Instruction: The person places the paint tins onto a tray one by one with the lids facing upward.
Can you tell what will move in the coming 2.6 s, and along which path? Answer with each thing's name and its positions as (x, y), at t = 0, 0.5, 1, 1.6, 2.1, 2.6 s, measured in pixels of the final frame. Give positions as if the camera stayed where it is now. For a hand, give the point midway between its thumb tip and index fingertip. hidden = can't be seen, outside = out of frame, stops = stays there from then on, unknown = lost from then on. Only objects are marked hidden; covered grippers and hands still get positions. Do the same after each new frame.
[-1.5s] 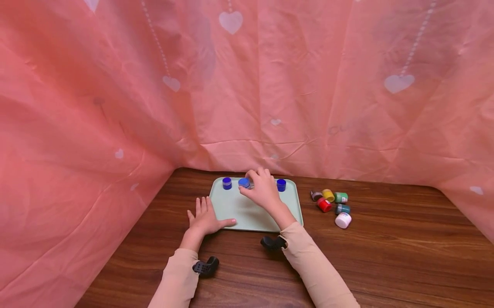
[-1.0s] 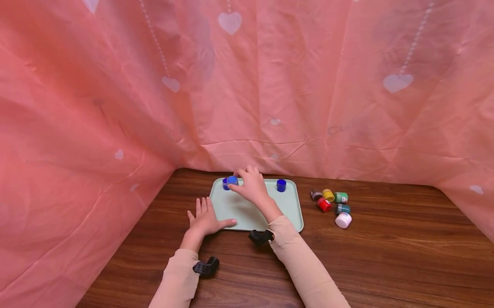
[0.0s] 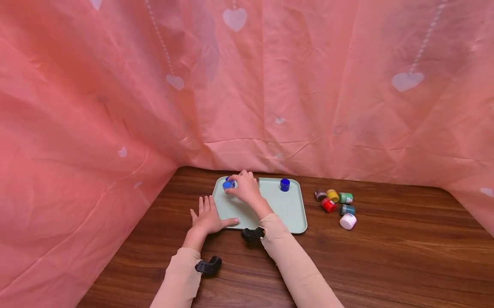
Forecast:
light blue paint tin: (228, 186) (229, 190) (226, 195) stops
right hand: (231, 186) (231, 190) (229, 194) (230, 194) (239, 186) (254, 189)

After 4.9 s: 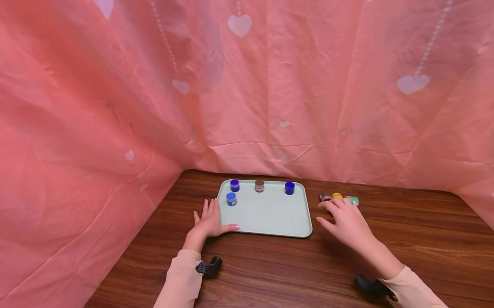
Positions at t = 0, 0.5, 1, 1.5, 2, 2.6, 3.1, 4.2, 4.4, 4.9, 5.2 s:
white paint tin: (354, 225) (354, 225) (354, 225) (353, 225) (352, 226) (349, 225) (341, 226) (308, 217) (304, 213) (294, 201) (283, 193)
right hand: (323, 213) (336, 215) (351, 222) (357, 225) (354, 227) (352, 228) (344, 226) (311, 217) (306, 214) (297, 202) (286, 194)

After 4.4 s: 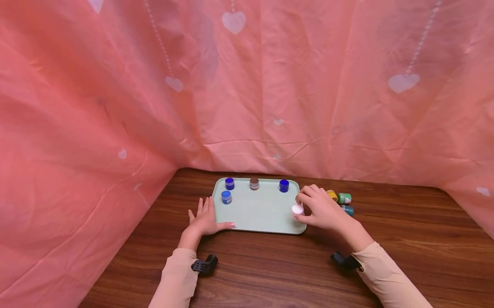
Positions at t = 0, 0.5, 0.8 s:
white paint tin: (298, 210) (288, 199) (278, 191)
right hand: (301, 211) (291, 200) (280, 192)

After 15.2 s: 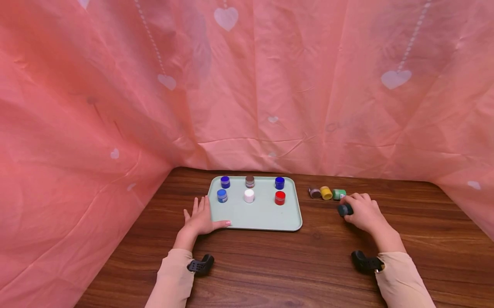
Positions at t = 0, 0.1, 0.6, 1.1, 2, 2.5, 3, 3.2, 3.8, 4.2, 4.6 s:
dark teal paint tin: (345, 210) (345, 210) (344, 209) (344, 206) (337, 196) (324, 194) (303, 198) (294, 200) (264, 201) (246, 202) hidden
right hand: (346, 212) (346, 211) (346, 209) (346, 205) (338, 196) (327, 194) (306, 200) (296, 201) (267, 202) (248, 203) unknown

